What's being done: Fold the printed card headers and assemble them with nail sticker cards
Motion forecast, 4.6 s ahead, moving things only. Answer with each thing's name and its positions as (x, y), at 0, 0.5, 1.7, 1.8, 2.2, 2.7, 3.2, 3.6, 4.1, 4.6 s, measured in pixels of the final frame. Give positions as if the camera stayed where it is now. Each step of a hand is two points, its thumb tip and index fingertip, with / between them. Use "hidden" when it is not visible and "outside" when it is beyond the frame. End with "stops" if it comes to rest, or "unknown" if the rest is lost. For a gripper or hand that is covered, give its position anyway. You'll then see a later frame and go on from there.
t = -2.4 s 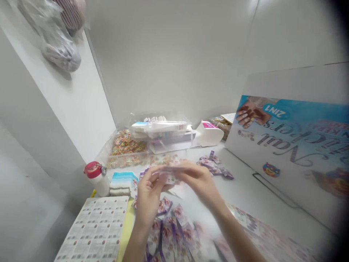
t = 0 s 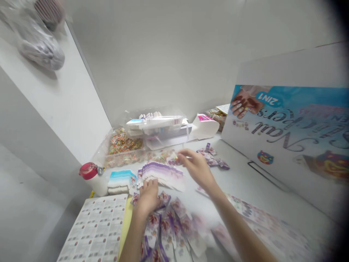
nail sticker strip: (176, 160) (177, 156) (174, 164) (176, 169) (173, 169) hidden hidden hidden hidden hidden
small purple floral card box: (162, 199) (161, 195) (161, 181) (164, 183) (165, 181) (158, 179) (163, 181) (161, 179) (161, 180) (151, 181)
left hand: (157, 201)/(160, 182) (160, 191)/(160, 181) (171, 182)/(173, 175) (173, 187)/(175, 182) (175, 187)/(177, 177) (173, 176)/(173, 177) (176, 181)/(174, 173) (174, 179)/(174, 172) (174, 185)/(174, 178) (166, 177)/(165, 173)
right hand: (178, 155)/(176, 157) (181, 152)/(179, 154) (182, 158)/(178, 154) (181, 160)/(178, 152) (177, 165)/(175, 162) (174, 174)/(168, 175) (176, 174)/(174, 176) (174, 173)/(175, 176) (176, 175)/(172, 170) (166, 173)/(168, 177)

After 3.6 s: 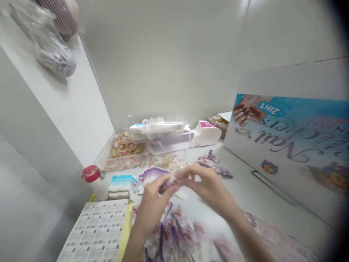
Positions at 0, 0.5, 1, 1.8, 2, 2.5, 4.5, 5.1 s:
small purple floral card box: (168, 184) (173, 185) (165, 185) (166, 188) (170, 186) (201, 166) hidden hidden
nail sticker strip: hidden hidden hidden (267, 227) (267, 227) (267, 227) (224, 170) (175, 191)
left hand: (178, 185)/(177, 178) (177, 191)/(178, 184) (170, 183)/(168, 179) (169, 180)/(167, 180) (176, 183)/(170, 171) (170, 183)/(159, 165) (200, 200)/(198, 181) (176, 184)/(172, 187)
right hand: (178, 179)/(178, 182) (181, 181)/(176, 176) (170, 178)/(172, 182) (177, 193)/(166, 181) (181, 181)/(175, 180) (201, 159)/(200, 160) (233, 154)/(232, 158) (185, 185)/(178, 173)

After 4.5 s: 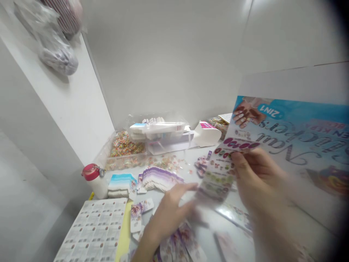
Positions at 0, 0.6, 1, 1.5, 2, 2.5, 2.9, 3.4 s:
nail sticker strip: (222, 171) (174, 191) (173, 214) (176, 175) (168, 214) (162, 162) (168, 188) (170, 208)
left hand: (198, 200)/(196, 181) (175, 183)/(171, 186) (166, 184)/(169, 177) (168, 183)/(172, 182) (159, 181)/(162, 176) (166, 178)/(168, 183) (168, 184)/(166, 171) (157, 176)/(158, 166)
right hand: (231, 155)/(231, 159) (184, 185)/(177, 173) (179, 178)/(175, 181) (180, 178)/(180, 183) (181, 180)/(166, 180) (172, 175)/(172, 182) (177, 181)/(169, 177) (178, 187)/(167, 185)

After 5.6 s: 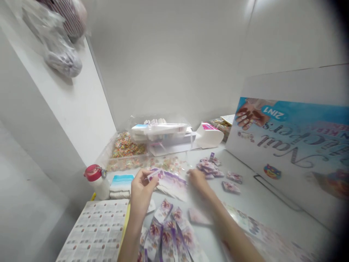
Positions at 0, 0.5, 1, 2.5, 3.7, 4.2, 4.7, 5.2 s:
nail sticker strip: (155, 175) (168, 178) (180, 175) (177, 174) hidden hidden hidden hidden
small purple floral card box: (163, 211) (163, 211) (165, 207) (170, 186) (168, 186) (171, 186) (173, 191) (170, 187)
left hand: (159, 175)/(154, 175) (171, 182)/(167, 177) (172, 208)/(168, 196) (179, 188)/(166, 166) (177, 187)/(175, 179) (180, 192)/(180, 183) (181, 195)/(184, 186) (171, 186)/(165, 170)

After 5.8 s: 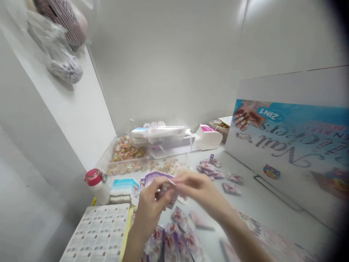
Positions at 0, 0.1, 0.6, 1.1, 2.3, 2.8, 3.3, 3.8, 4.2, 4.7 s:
small purple floral card box: (168, 194) (169, 194) (169, 197) (168, 196) (191, 175) hidden hidden hidden hidden hidden
nail sticker strip: (266, 233) (266, 233) (266, 233) (266, 233) (266, 233) (266, 233) (243, 197) (182, 192) (179, 196) (173, 221)
left hand: (172, 189)/(172, 185) (174, 192)/(172, 186) (170, 189)/(170, 184) (167, 184)/(168, 183) (180, 197)/(170, 172) unknown
right hand: (175, 186)/(174, 190) (174, 187)/(176, 187) (174, 187)/(174, 188) (175, 188)/(172, 187) (195, 170)/(195, 172) unknown

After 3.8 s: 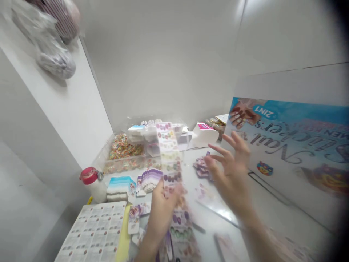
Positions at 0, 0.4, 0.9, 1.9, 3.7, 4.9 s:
nail sticker strip: (174, 191) (170, 195) (165, 221) (173, 192) (152, 175) (174, 169)
small purple floral card box: hidden hidden hidden hidden (148, 207) (153, 193)
left hand: (183, 185)/(182, 178) (165, 180)/(165, 181) (155, 179)/(160, 179) (167, 193)/(166, 182) (158, 175)/(157, 170) (157, 202)/(157, 196)
right hand: (206, 159)/(223, 136) (175, 181)/(170, 181) (176, 184)/(163, 185) (179, 184)/(168, 182) (183, 167)/(182, 167) (177, 164)/(175, 169)

